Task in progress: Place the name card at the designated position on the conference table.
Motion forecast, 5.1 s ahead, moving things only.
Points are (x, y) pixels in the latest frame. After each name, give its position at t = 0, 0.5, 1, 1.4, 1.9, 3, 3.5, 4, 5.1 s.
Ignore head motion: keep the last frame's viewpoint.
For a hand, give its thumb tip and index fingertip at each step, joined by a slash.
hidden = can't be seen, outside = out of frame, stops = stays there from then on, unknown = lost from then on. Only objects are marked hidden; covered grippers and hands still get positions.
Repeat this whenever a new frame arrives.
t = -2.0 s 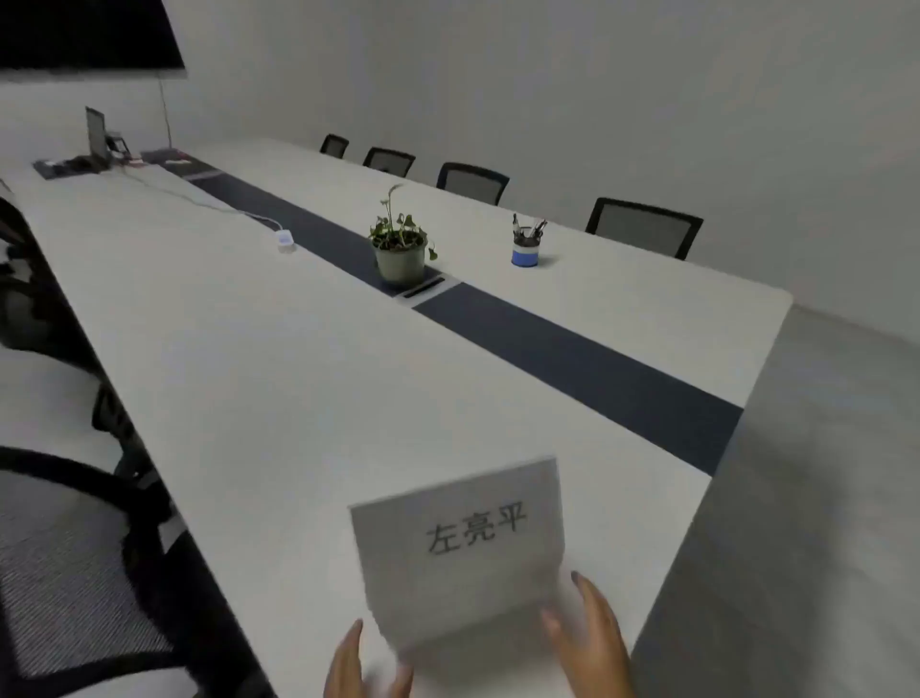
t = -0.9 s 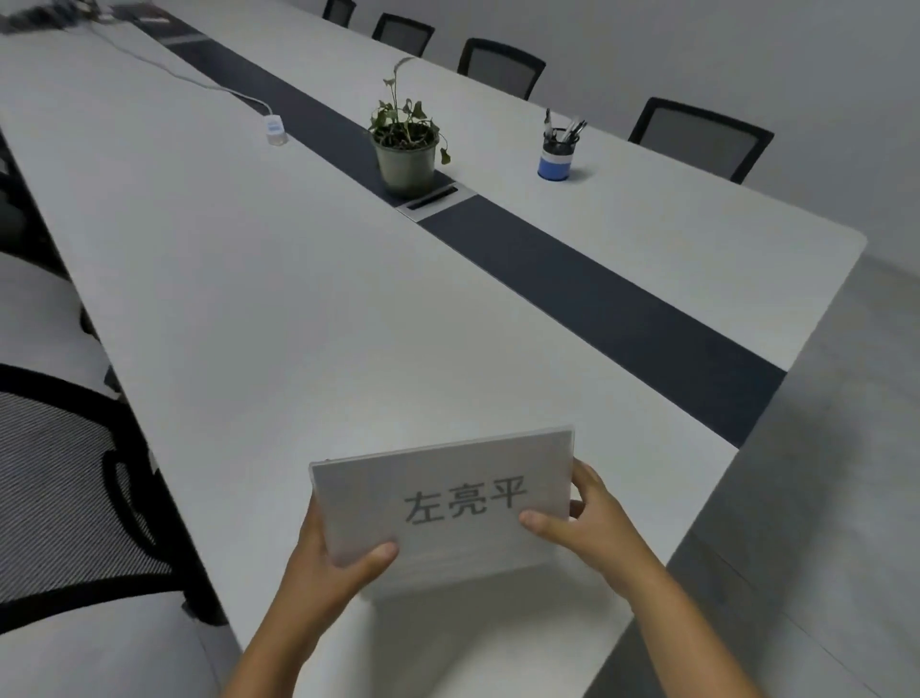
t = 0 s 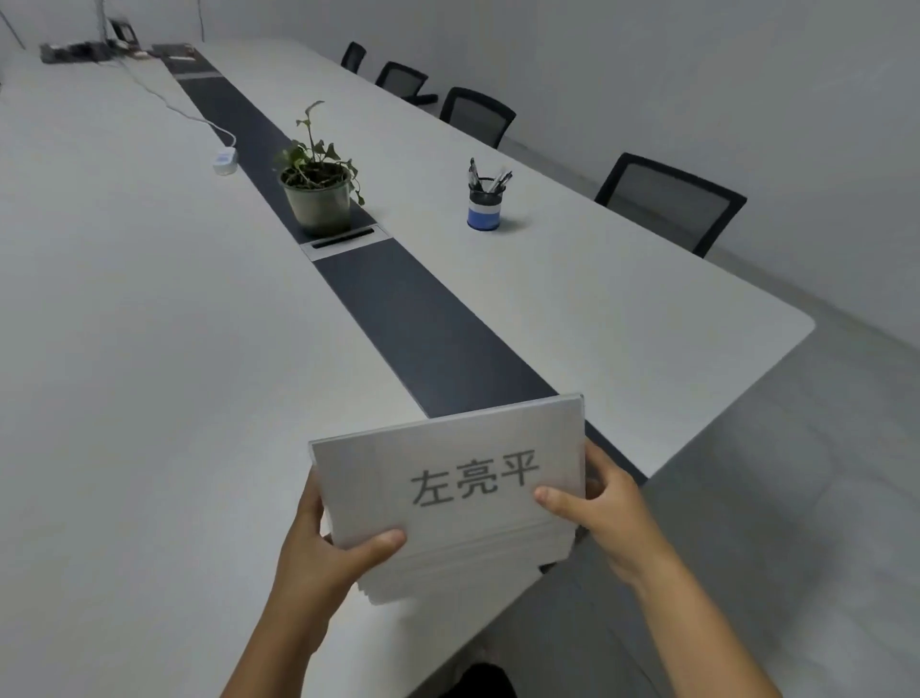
stack of white name cards: (453, 504) (522, 405) (520, 401) (523, 399) (471, 339) (447, 292) stops
white name card 左亮平: (453, 482) (515, 397) (508, 394) (513, 394) (461, 332) (499, 321) (505, 415) (498, 401) (489, 384)
left hand: (400, 554)/(359, 457) (530, 402)/(454, 362) (538, 398)/(458, 383) (522, 391)/(447, 375) (469, 333)/(409, 314) (466, 316)/(417, 290) (468, 416)/(434, 406) (446, 404)/(426, 397) (433, 387)/(415, 379)
right hand: (533, 500)/(541, 429) (588, 370)/(577, 330) (574, 364)/(562, 328) (574, 369)/(573, 326) (514, 312)/(507, 282) (556, 279)/(549, 243) (550, 372)/(541, 348) (542, 358)/(534, 339) (530, 348)/(525, 332)

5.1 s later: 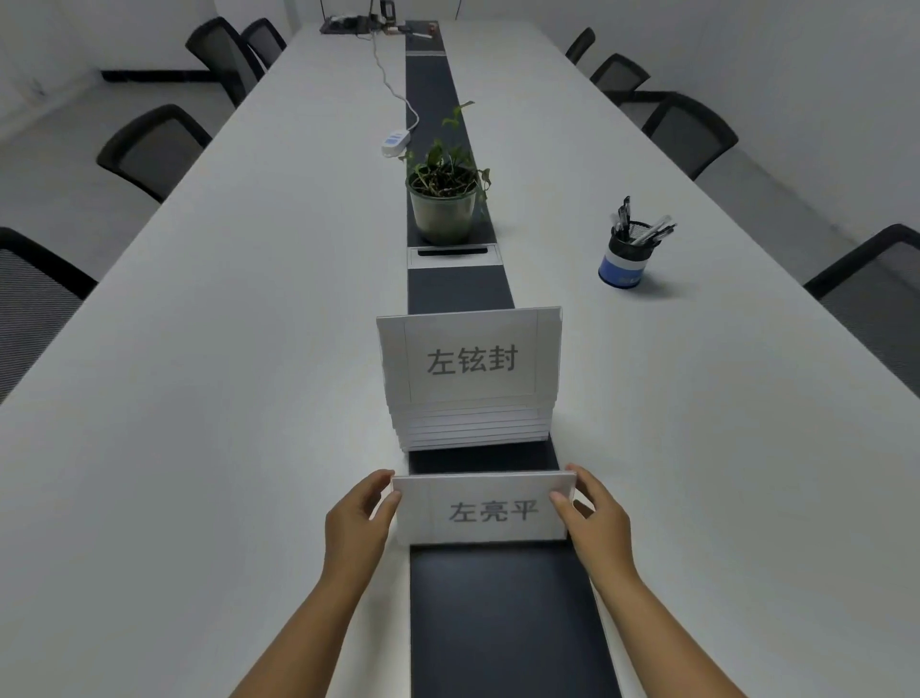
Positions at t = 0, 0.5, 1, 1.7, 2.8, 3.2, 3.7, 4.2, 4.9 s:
stack of white name cards: (471, 380) (471, 380) (471, 380) (505, 357) outside outside outside outside outside
white name card 左铉封: (471, 360) (471, 360) (471, 360) (509, 345) outside outside outside outside outside
left hand: (397, 491)/(390, 468) (406, 494)/(390, 461) (422, 368)/(372, 329) (468, 359)/(442, 317) outside outside outside outside outside
right hand: (552, 492)/(562, 462) (548, 486)/(566, 452) (520, 371)/(554, 327) (557, 357)/(591, 314) outside outside outside outside outside

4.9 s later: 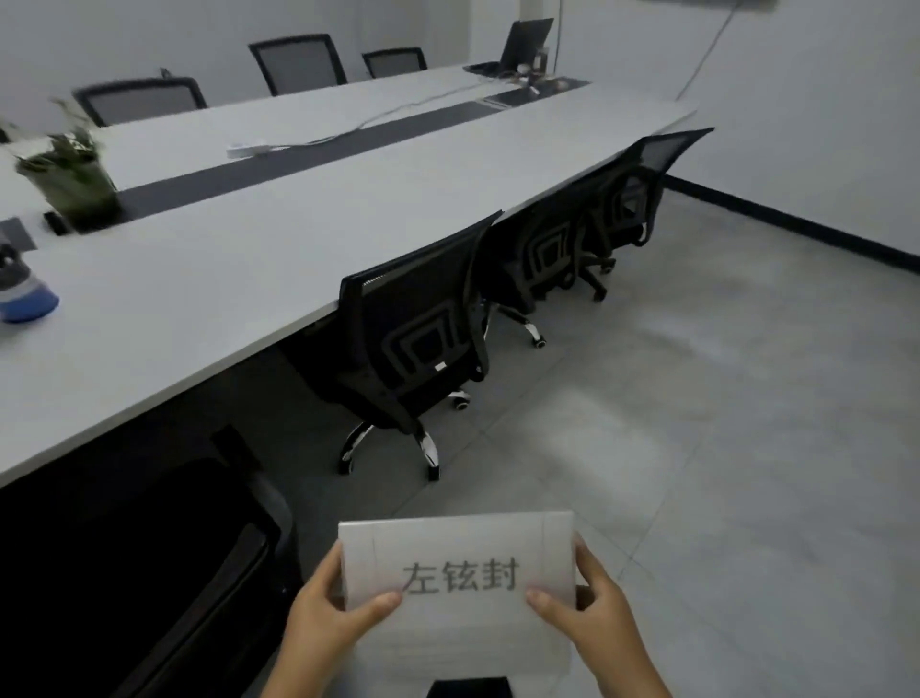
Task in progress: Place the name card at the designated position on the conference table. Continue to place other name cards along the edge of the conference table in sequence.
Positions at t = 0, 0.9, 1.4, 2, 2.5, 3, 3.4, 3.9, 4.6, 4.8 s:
stack of white name cards: (457, 597) (196, 325) (55, 325) (142, 277) (154, 278) stops
white name card 左铉封: (457, 577) (179, 290) (25, 289) (109, 246) (83, 208) outside outside outside outside outside
left hand: (407, 607)/(379, 544) (153, 320)/(102, 300) outside (58, 257)/(15, 244) (9, 217)/outside outside outside outside stops
right hand: (524, 593)/(566, 523) (226, 255)/(211, 235) (85, 273)/(75, 238) (137, 239)/(135, 208) (132, 215)/(106, 165) outside outside outside/(2, 344) outside outside

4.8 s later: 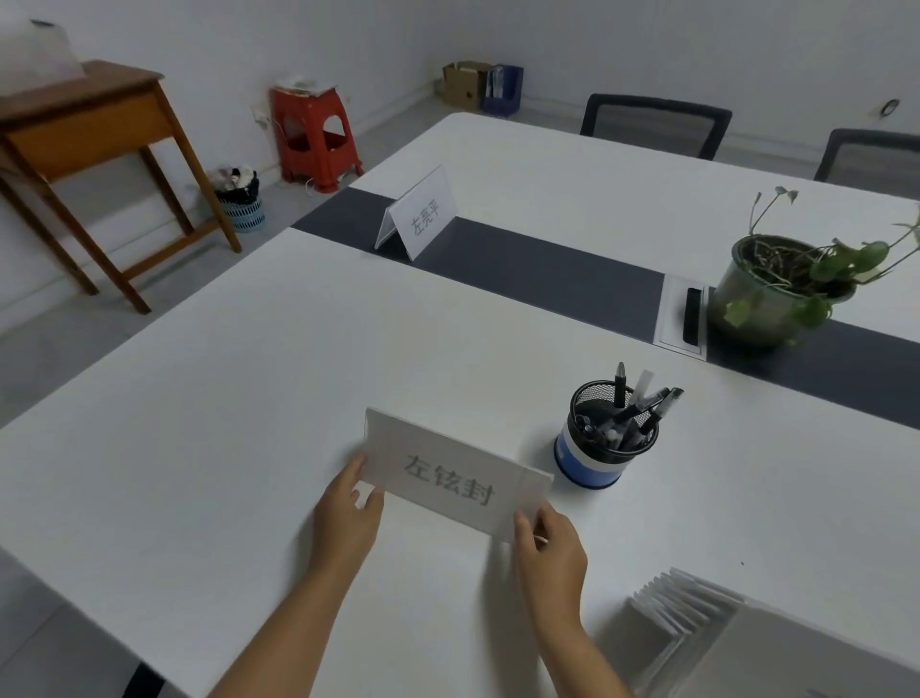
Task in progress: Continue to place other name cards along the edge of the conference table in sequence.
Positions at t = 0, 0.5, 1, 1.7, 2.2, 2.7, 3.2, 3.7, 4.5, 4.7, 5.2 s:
stack of white name cards: (769, 655) (769, 655) (769, 655) (760, 678) outside (818, 645) (798, 636) stops
white name card 李利春: (805, 666) (805, 666) (805, 666) (804, 685) outside (889, 657) (909, 661) outside outside outside outside
left hand: (380, 489)/(363, 452) (387, 491)/(369, 447) (446, 608)/(433, 546) outside/(684, 569) outside/(767, 599) (835, 622)/(773, 533) (825, 598)/(811, 543) outside outside outside outside
right hand: (521, 513)/(521, 529) (524, 505)/(533, 537) outside/(554, 639) outside outside outside outside unknown

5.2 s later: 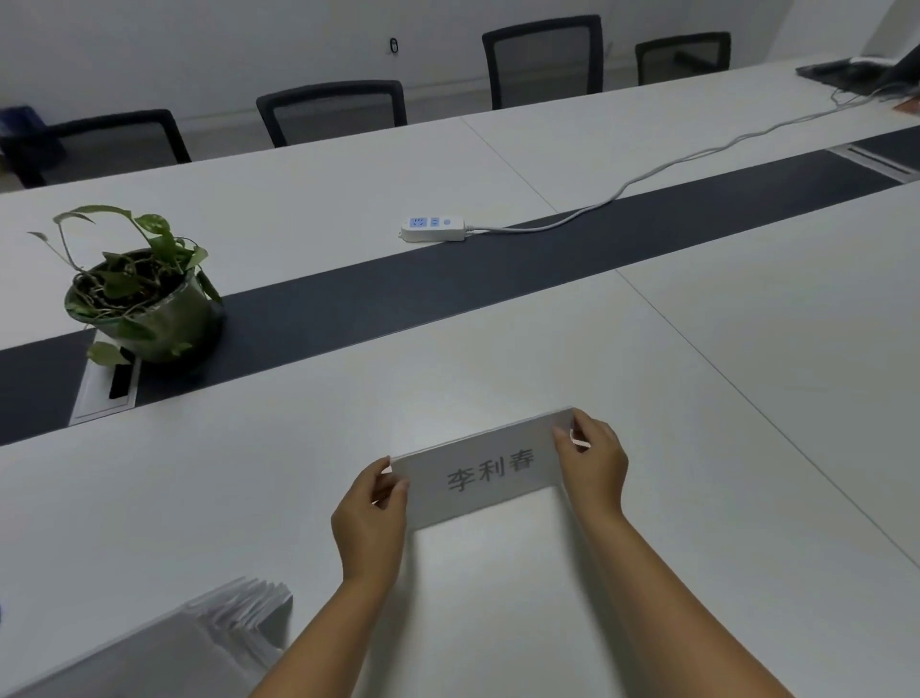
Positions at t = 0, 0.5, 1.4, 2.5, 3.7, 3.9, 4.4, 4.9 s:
stack of white name cards: (165, 655) (165, 655) (165, 655) outside hidden hidden hidden outside
white name card 李利春: (486, 469) (490, 470) (501, 489) (503, 481) stops
white name card 张春源: (129, 669) (129, 669) (129, 669) outside hidden hidden hidden outside
left hand: (401, 478)/(392, 451) (405, 479)/(397, 454) (411, 515)/(392, 478) outside unknown
right hand: (560, 428)/(561, 411) (563, 428)/(572, 406) (568, 458)/(596, 429) outside/(189, 638) unknown

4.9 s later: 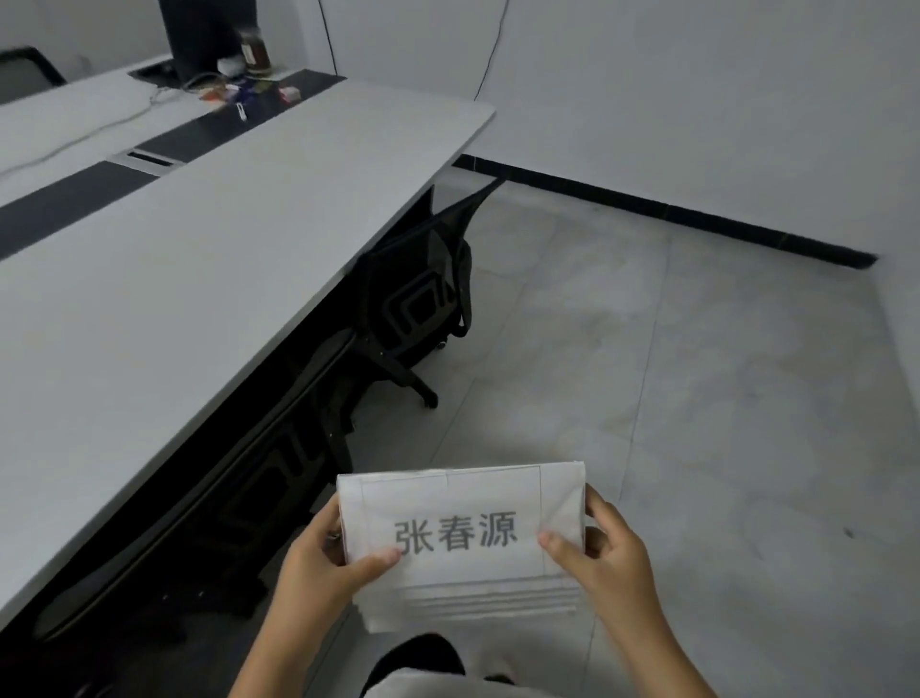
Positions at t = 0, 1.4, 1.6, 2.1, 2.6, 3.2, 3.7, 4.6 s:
stack of white name cards: (463, 547) (260, 239) (209, 294) (151, 355) (147, 361) (249, 249) (261, 241) (261, 241)
white name card 张春源: (463, 530) (255, 190) (188, 247) (108, 313) (103, 312) (212, 205) (99, 187) (58, 326)
left hand: (397, 566)/(381, 507) (244, 206)/(190, 208) (162, 285)/(114, 255) (81, 352)/outside (76, 349)/outside (180, 222)/(137, 195) (33, 221)/outside outside
right hand: (532, 547)/(557, 494) (284, 192)/(268, 150) (229, 238)/(203, 204) (167, 300)/(132, 255) (167, 303)/(130, 256) (246, 202)/(245, 178) (137, 176)/(141, 154) (117, 306)/(116, 292)

